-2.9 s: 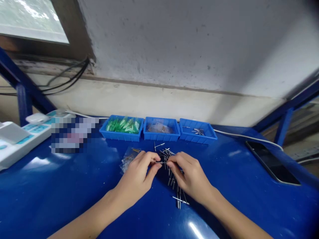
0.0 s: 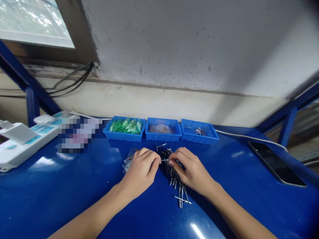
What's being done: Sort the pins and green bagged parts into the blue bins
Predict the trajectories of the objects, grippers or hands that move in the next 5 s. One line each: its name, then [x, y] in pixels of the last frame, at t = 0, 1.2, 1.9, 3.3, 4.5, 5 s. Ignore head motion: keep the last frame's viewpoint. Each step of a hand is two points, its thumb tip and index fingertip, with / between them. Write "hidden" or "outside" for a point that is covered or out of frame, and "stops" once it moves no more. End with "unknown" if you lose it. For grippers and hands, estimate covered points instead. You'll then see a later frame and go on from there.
silver metal pin: [165, 161] [204, 132] hidden hidden hidden hidden
silver metal pin: hidden hidden [163, 167] [179, 151] hidden hidden
small clear bag of parts: hidden hidden hidden hidden [162, 176] [159, 144]
left hand: [158, 159]/[159, 165] [156, 166]/[166, 163] [158, 161]/[157, 167] [157, 164]/[157, 160] [147, 184]/[161, 174] [152, 144]/[154, 143]
right hand: [172, 161]/[170, 161] [210, 134]/[213, 132] [167, 172]/[167, 168] [188, 154]/[185, 155] [167, 176]/[165, 180] [173, 172]/[166, 162]

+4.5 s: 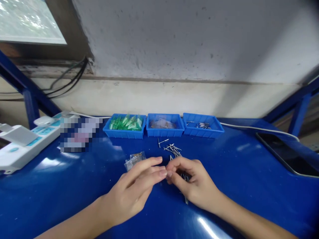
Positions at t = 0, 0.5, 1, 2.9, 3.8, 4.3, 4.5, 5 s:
small clear bag of parts: [166, 172] [161, 139] hidden hidden hidden hidden hidden hidden
small clear bag of parts: hidden hidden [137, 160] [217, 105] hidden hidden hidden hidden
small clear bag of parts: hidden hidden hidden hidden [156, 166] [160, 160] [197, 123] hidden
small clear bag of parts: hidden hidden hidden hidden [145, 154] [145, 155] [143, 160] [147, 155]
left hand: [151, 181]/[164, 170] [153, 140]/[155, 138] [140, 164]/[139, 155] [149, 179]/[155, 162] [148, 160]/[156, 168] [153, 176]/[159, 177] [143, 170]/[146, 158] [145, 163]/[146, 149]
right hand: [171, 172]/[169, 177] [177, 167]/[170, 158] [175, 165]/[169, 159] [218, 122]/[216, 110] [169, 182]/[153, 178] [162, 162]/[160, 170] [202, 132]/[201, 129] [166, 155]/[167, 146]

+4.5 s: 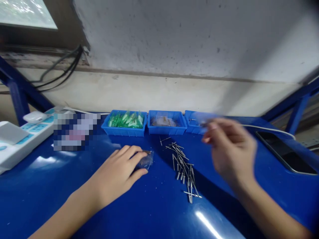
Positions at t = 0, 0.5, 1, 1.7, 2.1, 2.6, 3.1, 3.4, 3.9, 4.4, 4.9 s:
small clear bag of parts: [145, 159] [149, 153] [158, 165] [163, 162] [169, 171] [206, 109] hidden hidden hidden hidden hidden
small clear bag of parts: hidden hidden [149, 176] hidden hidden [148, 167] [156, 173] [152, 164] [149, 87] hidden hidden
left hand: [146, 169]/[148, 157] [147, 162]/[148, 147] [150, 164]/[158, 162] [153, 166]/[155, 170] [156, 176]/[163, 177] [143, 167]/[142, 166] [144, 167]/[155, 171] [147, 156]/[153, 171] [149, 103]/[155, 94] [167, 155]/[170, 148] [157, 147]/[159, 142]
right hand: [211, 130]/[208, 128] [169, 154]/[169, 144] [165, 160]/[161, 162] [173, 168]/[164, 170] [165, 162]/[164, 172] [204, 112]/[207, 107] [156, 159]/[155, 162] [161, 170]/[152, 176] [193, 139]/[188, 139] [174, 146]/[170, 138] [172, 154]/[168, 151]

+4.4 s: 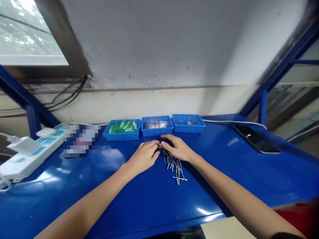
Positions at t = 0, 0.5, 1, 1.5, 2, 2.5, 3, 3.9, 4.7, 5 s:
silver metal pin: hidden hidden [154, 146] [156, 141] [159, 140] [158, 141] [187, 121] hidden hidden hidden
silver metal pin: hidden hidden hidden hidden hidden hidden [149, 153] [156, 150] [157, 150] [178, 126]
left hand: [158, 151]/[160, 146] [150, 146]/[151, 142] [147, 145]/[149, 147] [154, 136]/[153, 144] [155, 139]/[155, 144] [154, 138]/[153, 146] [148, 153]/[148, 153] [151, 147]/[153, 147] [151, 147]/[152, 153] [152, 158]/[149, 155]
right hand: [161, 142]/[159, 137] [159, 148]/[157, 148] [159, 144]/[157, 145] [159, 142]/[158, 142] [163, 140]/[161, 141] [162, 141]/[161, 143] [185, 123]/[188, 126] [159, 152]/[157, 147] [160, 153]/[158, 151] [180, 129]/[179, 128]

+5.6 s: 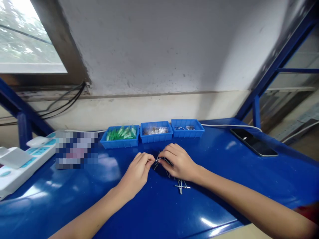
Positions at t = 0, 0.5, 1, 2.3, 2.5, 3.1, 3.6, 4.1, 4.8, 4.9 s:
silver metal pin: [157, 160] [155, 159] [180, 128] hidden hidden hidden hidden hidden hidden hidden
silver metal pin: hidden hidden hidden [172, 130] [183, 129] hidden hidden hidden hidden hidden
silver metal pin: hidden hidden hidden hidden [156, 164] [155, 159] [163, 145] hidden hidden hidden
silver metal pin: hidden hidden hidden hidden hidden hidden hidden [155, 156] [158, 155] [160, 153]
left hand: [149, 160]/[152, 163] [148, 158]/[148, 162] [154, 168]/[150, 169] [154, 164]/[153, 161] [150, 163]/[151, 165] [151, 160]/[151, 159] [158, 160]/[155, 158] [148, 156]/[149, 161] [153, 153]/[152, 160] [156, 154]/[154, 159]
right hand: [159, 162]/[158, 159] [158, 165]/[159, 160] [182, 134]/[182, 133] [177, 135]/[177, 134] [182, 131]/[184, 126] [160, 160]/[161, 160] [170, 145]/[170, 146] [162, 156]/[161, 150] [162, 157]/[162, 155] [167, 151]/[166, 151]

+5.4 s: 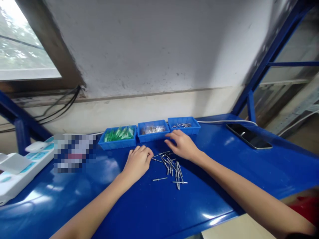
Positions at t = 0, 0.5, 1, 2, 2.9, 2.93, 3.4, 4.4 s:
left hand: [152, 154]/[152, 158] [152, 156]/[152, 161] [152, 155]/[150, 165] [150, 152]/[152, 158] [148, 153]/[151, 154] [148, 154]/[152, 154] [151, 154]/[152, 160] [153, 155]/[153, 161]
right hand: [169, 140]/[167, 137] [160, 156]/[160, 151] [157, 159]/[160, 160] [162, 150]/[161, 150] [161, 155]/[159, 153] [160, 155]/[159, 153] [160, 157]/[158, 154] [159, 157]/[162, 157]

